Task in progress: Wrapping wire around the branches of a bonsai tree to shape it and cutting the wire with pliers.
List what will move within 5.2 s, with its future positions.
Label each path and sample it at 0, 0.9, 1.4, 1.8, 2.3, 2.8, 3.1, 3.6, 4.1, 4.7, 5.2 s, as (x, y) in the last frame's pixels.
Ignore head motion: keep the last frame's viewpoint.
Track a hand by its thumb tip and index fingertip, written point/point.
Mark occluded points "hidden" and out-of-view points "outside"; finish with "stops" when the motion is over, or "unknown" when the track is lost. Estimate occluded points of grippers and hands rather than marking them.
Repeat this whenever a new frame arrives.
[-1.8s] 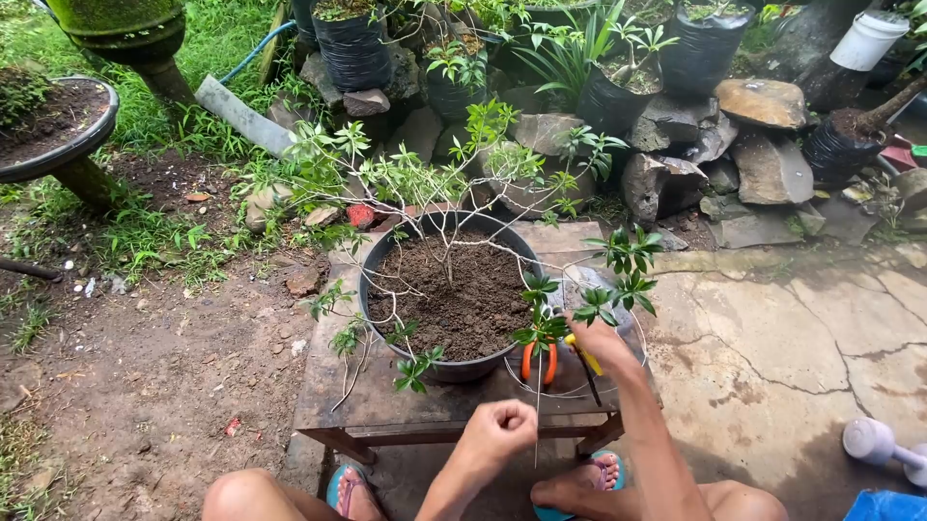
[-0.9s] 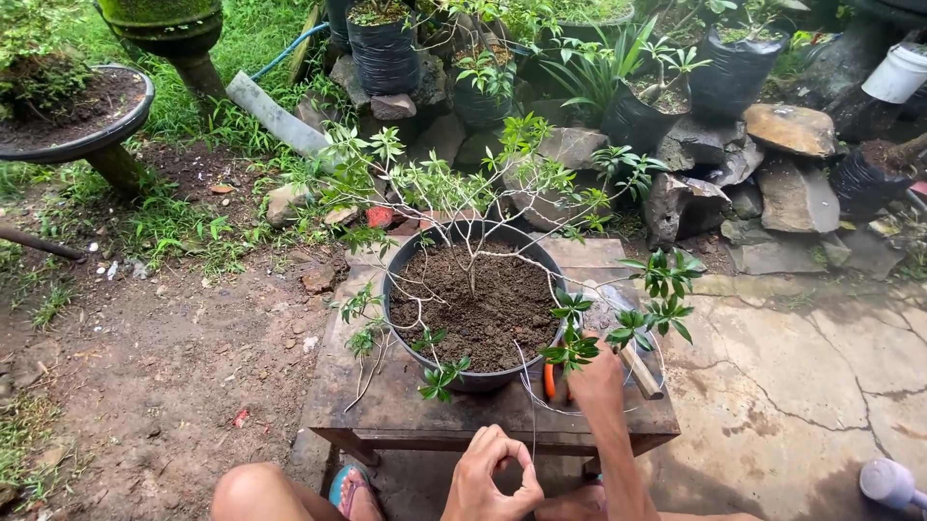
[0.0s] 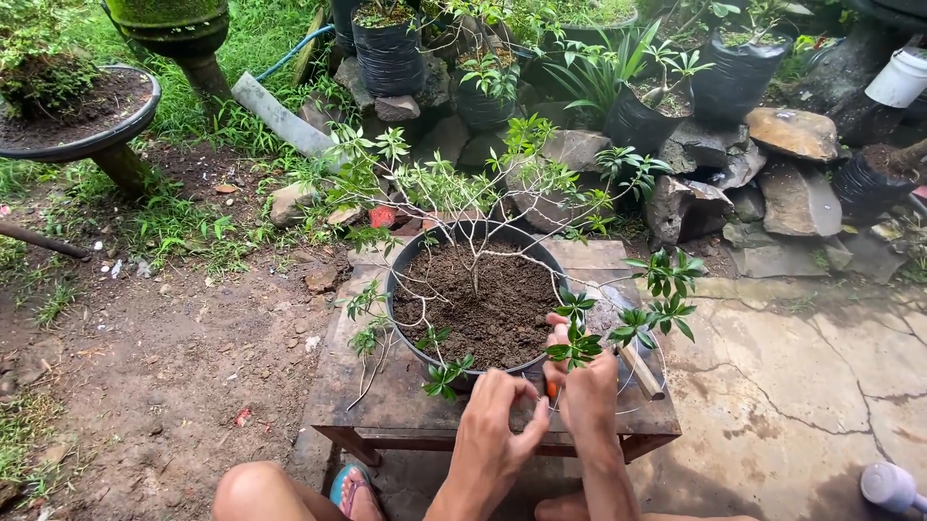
thin silver wire piece: (550, 369) (525, 264) stops
left hand: (544, 404)/(531, 404) (504, 263)/(509, 243) (513, 260)/(520, 247) (514, 258)/(521, 246) (517, 258)/(525, 251) (525, 270)/(532, 265) (525, 274)/(531, 269) (512, 262)/(525, 252) stops
right hand: (559, 379)/(545, 331) (535, 269)/(528, 258) stops

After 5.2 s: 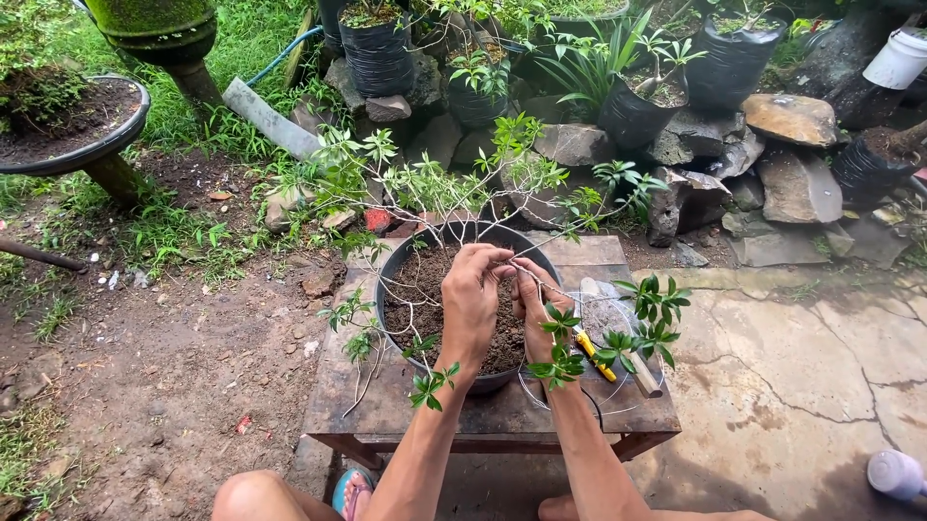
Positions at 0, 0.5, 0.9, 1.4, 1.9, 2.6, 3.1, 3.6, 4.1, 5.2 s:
left hand: (498, 264)/(513, 255) (503, 266)/(511, 262) (505, 269)/(514, 258) (506, 269)/(515, 258) (506, 271)/(510, 252) (497, 255)/(498, 265) (506, 255)/(508, 262) (505, 253)/(511, 256) (509, 260)/(509, 258) (481, 272)/(488, 253)

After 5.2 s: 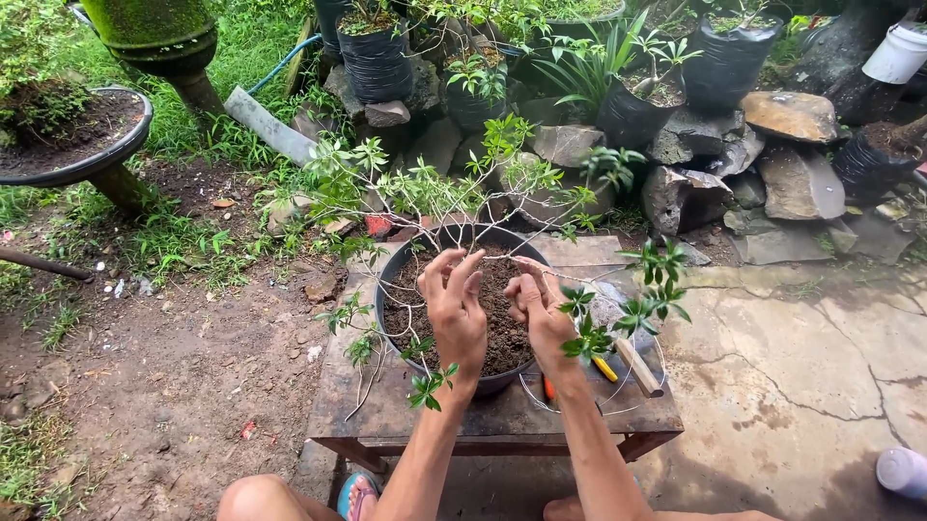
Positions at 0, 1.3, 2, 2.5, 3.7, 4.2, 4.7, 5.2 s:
thin silver wire piece: (501, 259) (482, 276) (472, 292) (471, 294) (473, 287) (491, 281) (507, 273) (510, 266)
left hand: (477, 273)/(484, 255) (446, 303)/(454, 283) (450, 303)/(455, 284) (453, 308)/(458, 293) (458, 303)/(460, 290) (490, 287)/(478, 291) (498, 280)/(506, 261) (498, 265)/(513, 254)
right hand: (525, 277)/(515, 263) (503, 270)/(505, 269) (486, 280)/(485, 278) (486, 284)/(485, 283) (504, 275)/(501, 280) (502, 269)/(501, 275) stops

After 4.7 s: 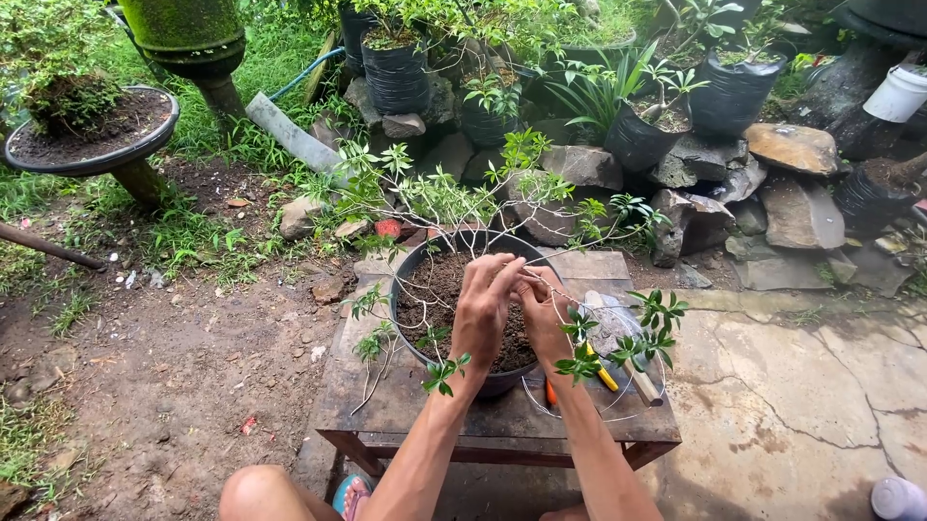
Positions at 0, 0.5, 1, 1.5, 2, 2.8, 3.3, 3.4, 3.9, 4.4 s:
thin silver wire piece: (520, 276) (523, 270) (525, 271) (521, 273) (522, 273) (513, 274) (489, 288) stops
left hand: (510, 282)/(520, 264) (512, 269)/(527, 258) (515, 269)/(526, 267) (511, 269)/(527, 265) (507, 272)/(526, 265) (498, 273)/(515, 257) (460, 311)/(466, 299) (464, 307)/(469, 298) stops

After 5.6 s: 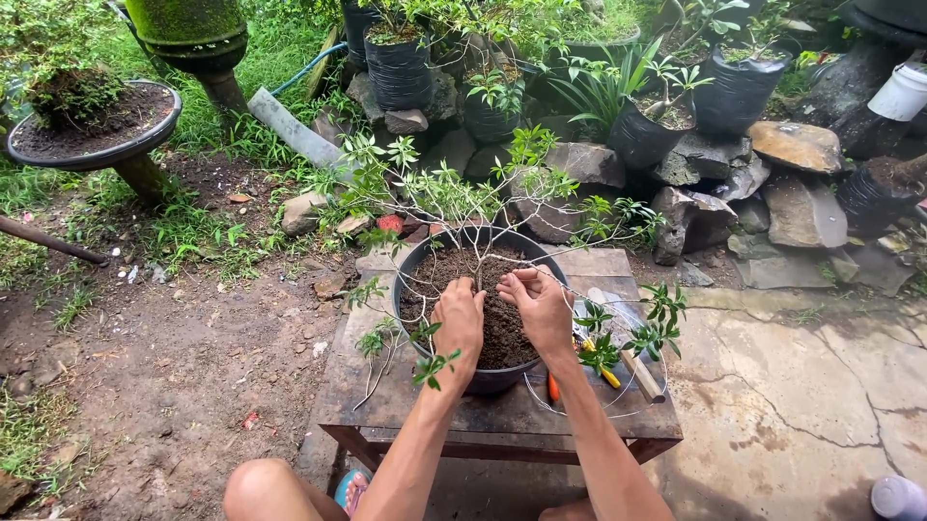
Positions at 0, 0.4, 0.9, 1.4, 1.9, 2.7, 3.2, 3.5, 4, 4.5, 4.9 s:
left hand: (482, 295)/(474, 291) (481, 291)/(476, 297) (481, 293)/(478, 300) (473, 297)/(476, 302) (464, 304)/(474, 303) (480, 297)/(475, 301) (480, 296)/(475, 304) (482, 296)/(475, 303) (480, 294)/(475, 300) (459, 305)/(462, 306) (457, 303)/(465, 301)

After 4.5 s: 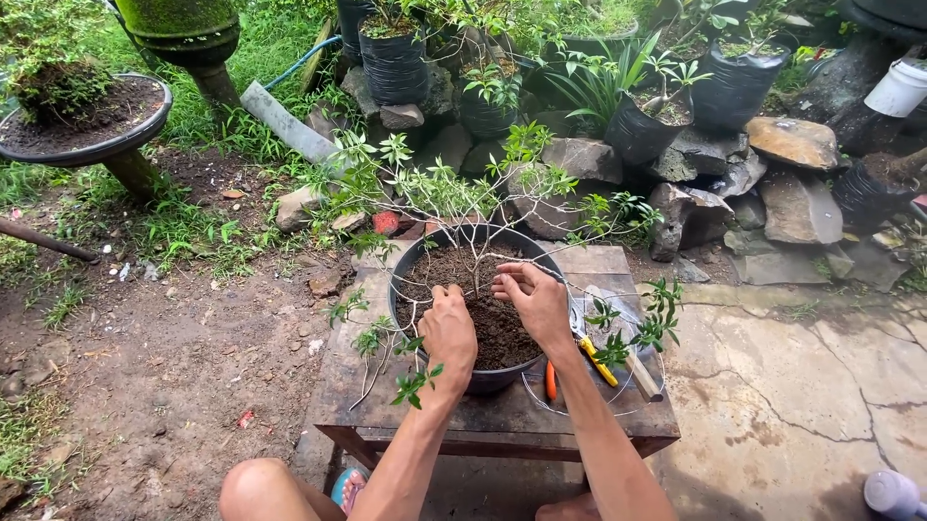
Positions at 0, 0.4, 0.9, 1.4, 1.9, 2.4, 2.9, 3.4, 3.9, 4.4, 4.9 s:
left hand: (455, 305)/(459, 305) (454, 303)/(462, 300) (477, 294)/(467, 300) (479, 294)/(473, 298) (465, 297)/(472, 298) (466, 297)/(466, 298) (465, 303)/(460, 298) (470, 303)/(463, 299) (468, 299)/(472, 297) (476, 292)/(471, 299) (477, 290)/(480, 306)

